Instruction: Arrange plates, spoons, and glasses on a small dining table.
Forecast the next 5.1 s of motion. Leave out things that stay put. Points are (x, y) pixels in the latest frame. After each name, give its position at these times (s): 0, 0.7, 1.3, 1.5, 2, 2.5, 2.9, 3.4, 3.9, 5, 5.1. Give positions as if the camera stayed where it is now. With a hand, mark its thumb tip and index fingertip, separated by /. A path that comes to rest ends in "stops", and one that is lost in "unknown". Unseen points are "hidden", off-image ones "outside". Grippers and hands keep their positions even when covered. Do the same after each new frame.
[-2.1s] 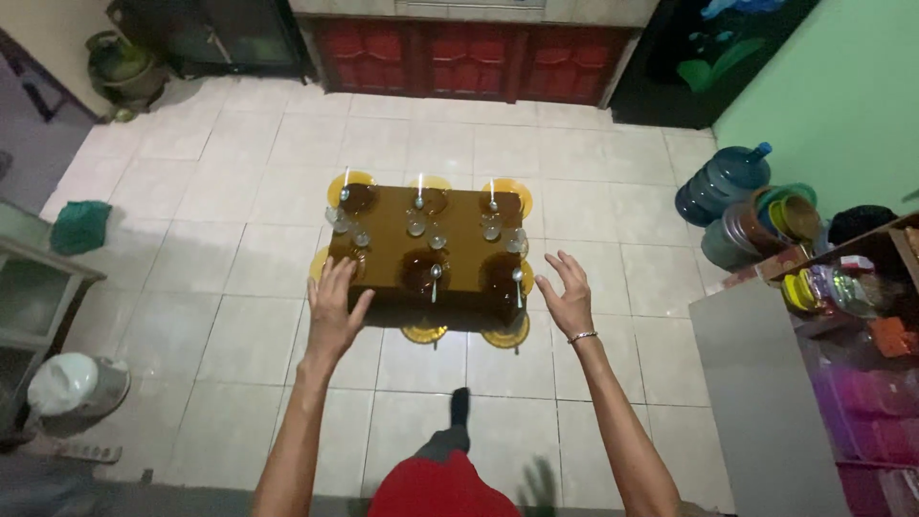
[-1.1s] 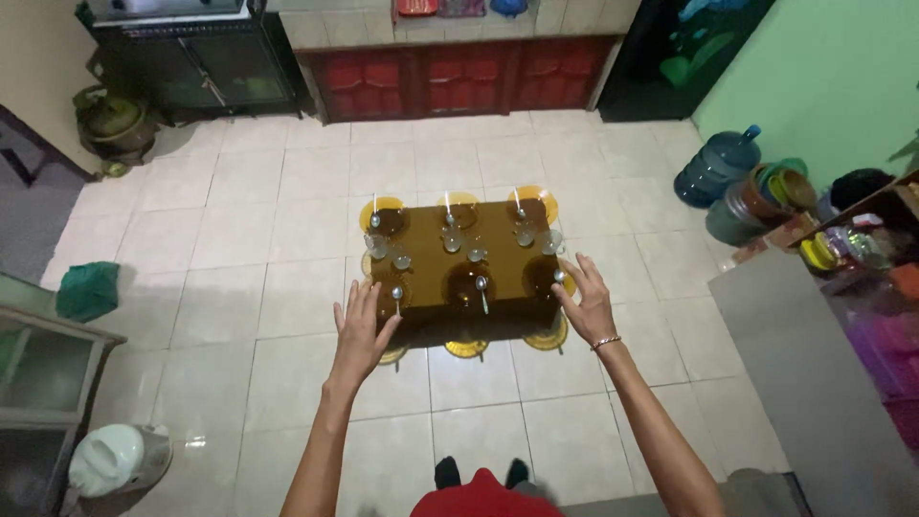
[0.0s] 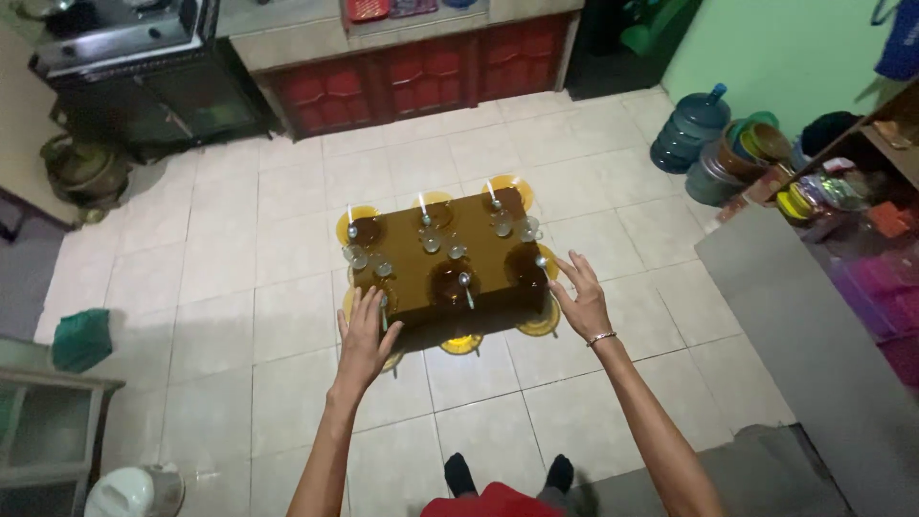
left hand: (400, 321)/(384, 291) (514, 290)/(493, 260) (533, 250)/(510, 226) (534, 236)/(509, 213) (532, 211)/(503, 193) (558, 186)/(526, 180) (558, 169)/(527, 166) (546, 148)/(519, 149) (564, 133)/(541, 142) (593, 128)/(571, 140) (593, 127)/(572, 136)
right hand: (551, 283)/(553, 259) (620, 257)/(618, 234) (606, 223)/(598, 204) (604, 208)/(593, 190) (585, 160)/(570, 144) (592, 114)/(575, 102) (581, 100)/(563, 91) (552, 90)/(534, 84) (534, 91)/(518, 86) (553, 81)/(540, 80) (549, 78)/(535, 77)

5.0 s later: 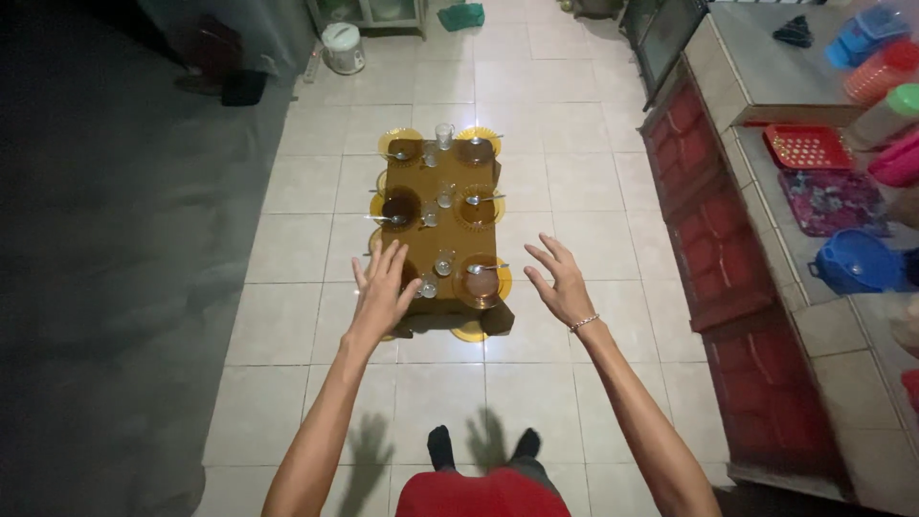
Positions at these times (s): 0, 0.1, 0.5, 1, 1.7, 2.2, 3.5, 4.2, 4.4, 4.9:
left hand: (421, 280)/(407, 248) (427, 285)/(413, 251) (454, 277)/(431, 248) (473, 255)/(447, 231) (482, 189)/(451, 178) (513, 191)/(482, 190) (574, 147)/(547, 144) (565, 76)/(539, 75) (552, 64)/(526, 64) (524, 62)/(501, 64)
right hand: (527, 269)/(525, 247) (536, 267)/(533, 245) (579, 244)/(574, 222) (563, 214)/(552, 196) (544, 128)/(529, 113) (525, 124)/(506, 118) (560, 62)/(544, 59) (553, 23)/(538, 23) (542, 23)/(528, 24) (510, 37)/(496, 39)

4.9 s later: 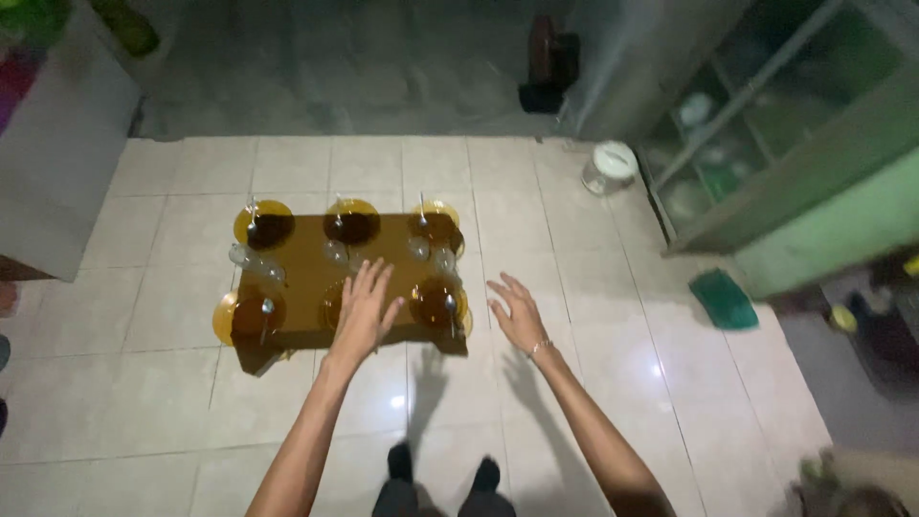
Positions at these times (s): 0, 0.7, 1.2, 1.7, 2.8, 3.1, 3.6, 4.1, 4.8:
left hand: (402, 301)/(394, 268) (420, 286)/(416, 266) (415, 275)/(409, 259) (406, 277)/(405, 273) (410, 280)/(410, 272) (409, 280)/(409, 272) (407, 274)/(406, 267) (435, 288)/(436, 280) (457, 313)/(457, 305)
right hand: (492, 301)/(486, 281) (471, 277)/(466, 266) (469, 270)/(466, 260) (474, 274)/(475, 266) (476, 279)/(472, 270) (477, 277)/(473, 268) (477, 278)/(473, 270) (460, 290)/(460, 282) (457, 290)/(455, 285)

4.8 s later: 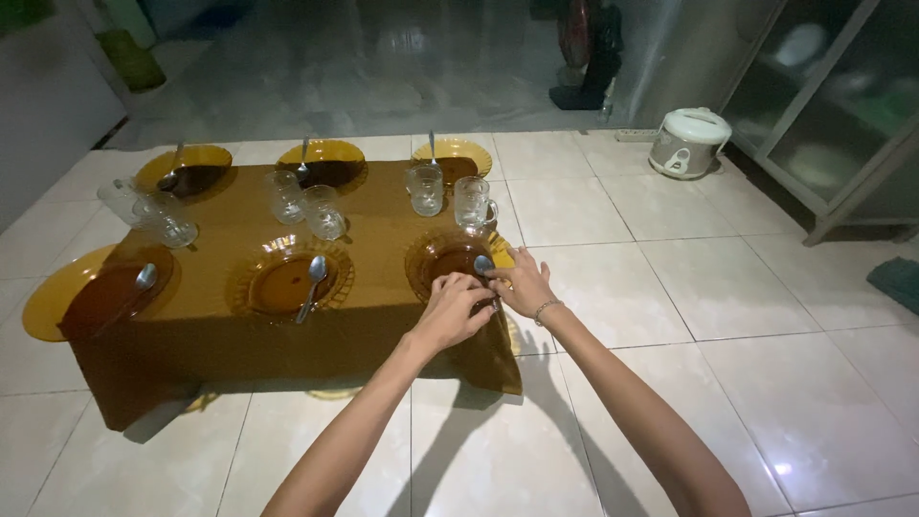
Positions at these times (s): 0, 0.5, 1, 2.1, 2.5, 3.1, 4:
left hand: (492, 310)/(492, 298) (489, 310)/(490, 297) (457, 284)/(458, 262) unknown
right hand: (491, 283)/(486, 277) (490, 284)/(484, 278) (502, 261)/(496, 250) outside outside outside outside

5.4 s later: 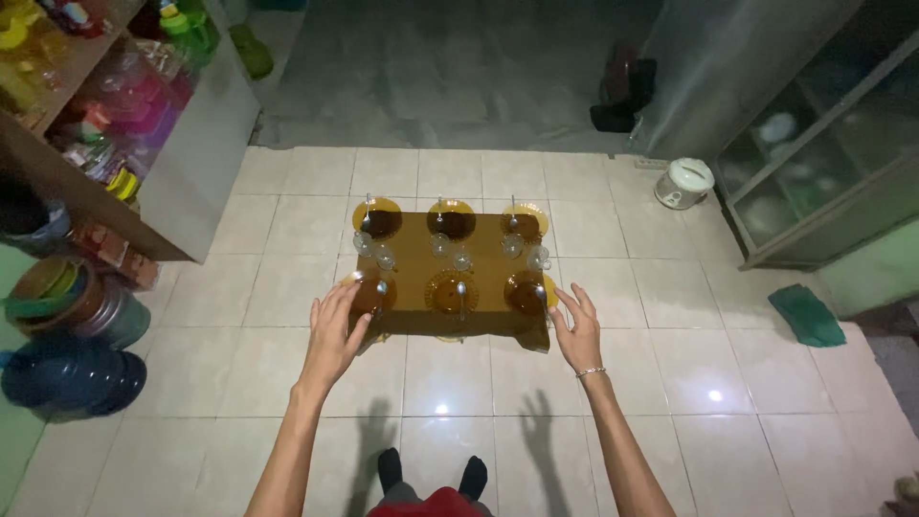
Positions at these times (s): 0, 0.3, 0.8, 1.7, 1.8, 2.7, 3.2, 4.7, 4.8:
left hand: (370, 317)/(362, 284) (361, 312)/(354, 281) (326, 310)/(313, 273) (309, 304)/(297, 270) (309, 305)/(297, 271) (250, 267)/(249, 233) (252, 254)/(251, 220) (370, 250)/(376, 230) (377, 252)/(382, 230)
right hand: (552, 310)/(554, 291) (546, 309)/(550, 290) (507, 316)/(520, 291) (497, 314)/(511, 287) (497, 311)/(511, 285) (414, 289)/(430, 266) (406, 263)/(419, 238) (395, 249)/(401, 231) (398, 251)/(403, 230)

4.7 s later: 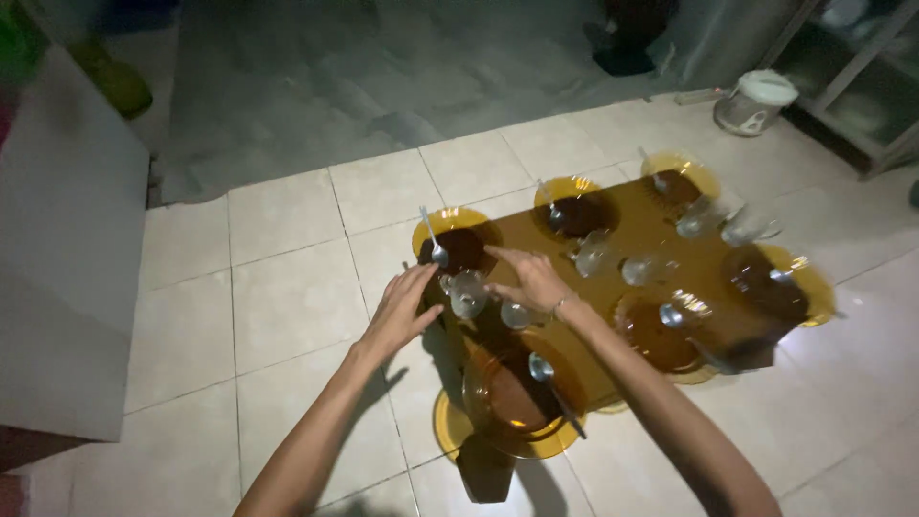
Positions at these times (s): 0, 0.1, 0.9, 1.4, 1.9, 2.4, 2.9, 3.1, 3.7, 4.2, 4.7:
left hand: (444, 308)/(438, 266) (448, 306)/(443, 261) (459, 303)/(449, 249) (459, 307)/(446, 249) (508, 328)/(496, 277) (515, 309)/(495, 273) (515, 311)/(503, 277) (516, 310)/(503, 276) (507, 324)/(499, 279) (461, 270)/(464, 222) (475, 114)/outside
right hand: (489, 289)/(485, 251) (486, 291)/(479, 249) (474, 293)/(474, 224) (471, 297)/(467, 227) (537, 290)/(540, 289) (536, 295)/(533, 292) (537, 297)/(534, 295) (538, 297)/(536, 295) (555, 285)/(558, 275) (630, 259)/(631, 244) outside

